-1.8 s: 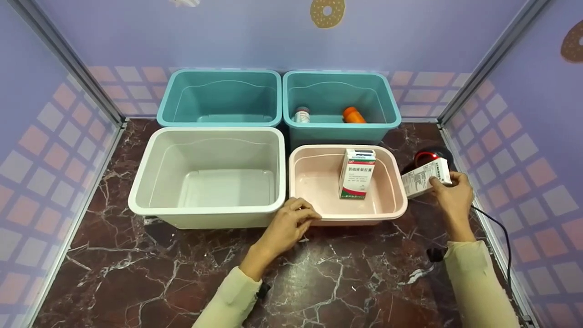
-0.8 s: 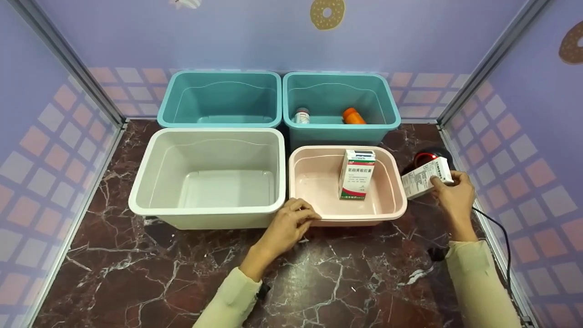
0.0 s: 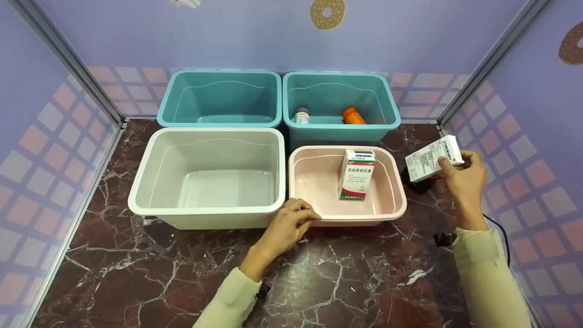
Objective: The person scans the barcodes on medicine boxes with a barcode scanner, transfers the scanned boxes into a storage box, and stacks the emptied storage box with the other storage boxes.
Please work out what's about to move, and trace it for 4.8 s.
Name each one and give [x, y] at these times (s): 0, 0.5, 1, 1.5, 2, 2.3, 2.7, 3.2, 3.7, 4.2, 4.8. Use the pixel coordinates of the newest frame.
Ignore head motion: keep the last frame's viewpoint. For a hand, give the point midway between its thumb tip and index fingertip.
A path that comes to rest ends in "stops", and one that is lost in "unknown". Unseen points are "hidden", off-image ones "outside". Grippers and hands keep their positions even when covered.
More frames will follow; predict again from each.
white medicine box with black text: [433, 159] [428, 144] [405, 133] [380, 126] [354, 123] [339, 119] [327, 115] [311, 109] [298, 103] [286, 100] [274, 99]
right hand: [444, 153] [439, 139] [417, 127] [390, 120] [363, 116] [348, 113] [336, 109] [318, 103] [306, 98] [294, 95] [281, 95]

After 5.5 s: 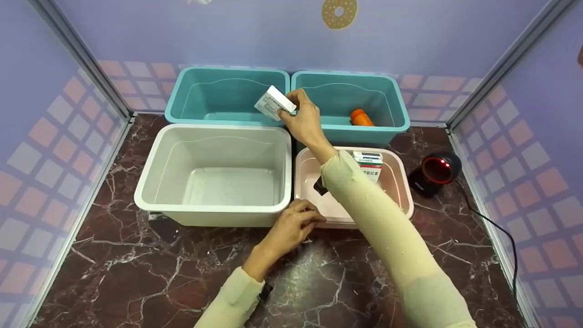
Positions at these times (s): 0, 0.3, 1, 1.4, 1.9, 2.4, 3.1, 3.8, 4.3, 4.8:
white medicine box with black text: [274, 104] [271, 108] [260, 116] [253, 120] stops
right hand: [278, 102] [278, 103] [281, 107] [284, 114] [295, 119] [306, 121] [320, 132] [339, 147] [349, 156] [358, 163]

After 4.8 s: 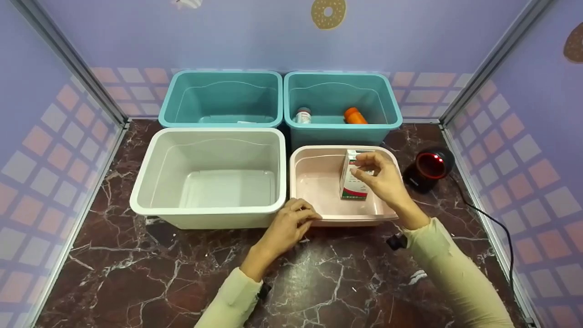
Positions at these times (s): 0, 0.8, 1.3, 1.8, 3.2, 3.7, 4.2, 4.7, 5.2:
right hand: [352, 161] [370, 163] [367, 161] [366, 161] [363, 170] [360, 175] [360, 175] [362, 173] [364, 170]

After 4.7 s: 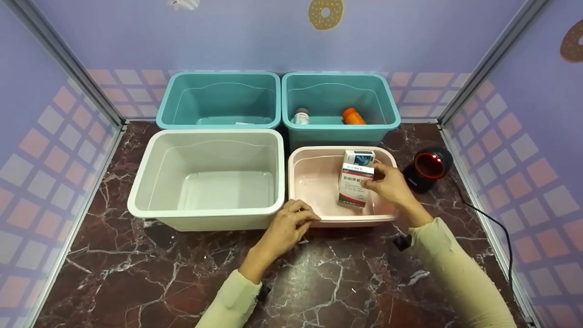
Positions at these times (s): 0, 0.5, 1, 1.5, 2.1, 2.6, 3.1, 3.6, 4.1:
white medicine box with red and green stripes: [354, 185] [358, 182] [365, 179] [376, 174] [397, 173] [411, 176] [426, 176] [436, 178] [432, 187]
right hand: [361, 174] [362, 171] [371, 167] [382, 160] [402, 156] [417, 158] [433, 160] [445, 162] [439, 170]

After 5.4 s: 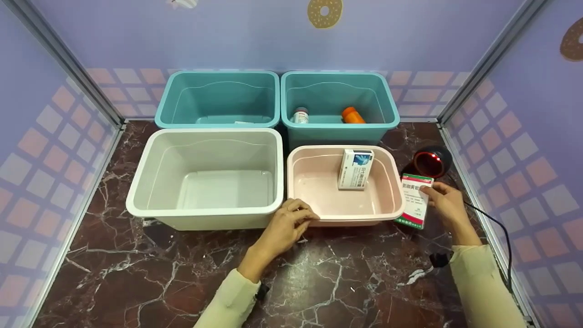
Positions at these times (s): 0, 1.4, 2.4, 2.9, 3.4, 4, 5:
white medicine box with red and green stripes: [414, 201] [430, 179] [419, 158] [396, 148] [374, 140] [352, 133] [319, 114]
right hand: [418, 182] [438, 163] [426, 141] [404, 132] [381, 124] [359, 117] [327, 101]

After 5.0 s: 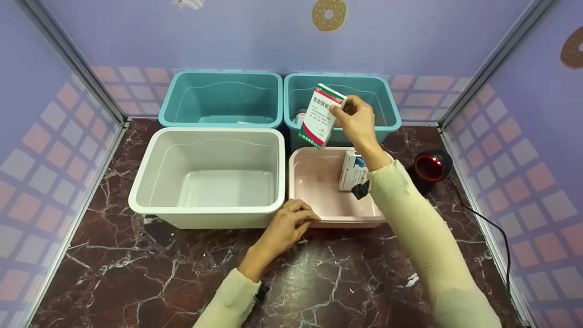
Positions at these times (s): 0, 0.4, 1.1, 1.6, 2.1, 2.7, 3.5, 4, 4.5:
white medicine box with red and green stripes: [322, 116] [313, 109] [298, 102] [291, 96] [284, 94] [278, 97] [245, 118] stops
right hand: [330, 103] [322, 96] [307, 92] [301, 89] [293, 89] [286, 94] [282, 107] [292, 112] [305, 118]

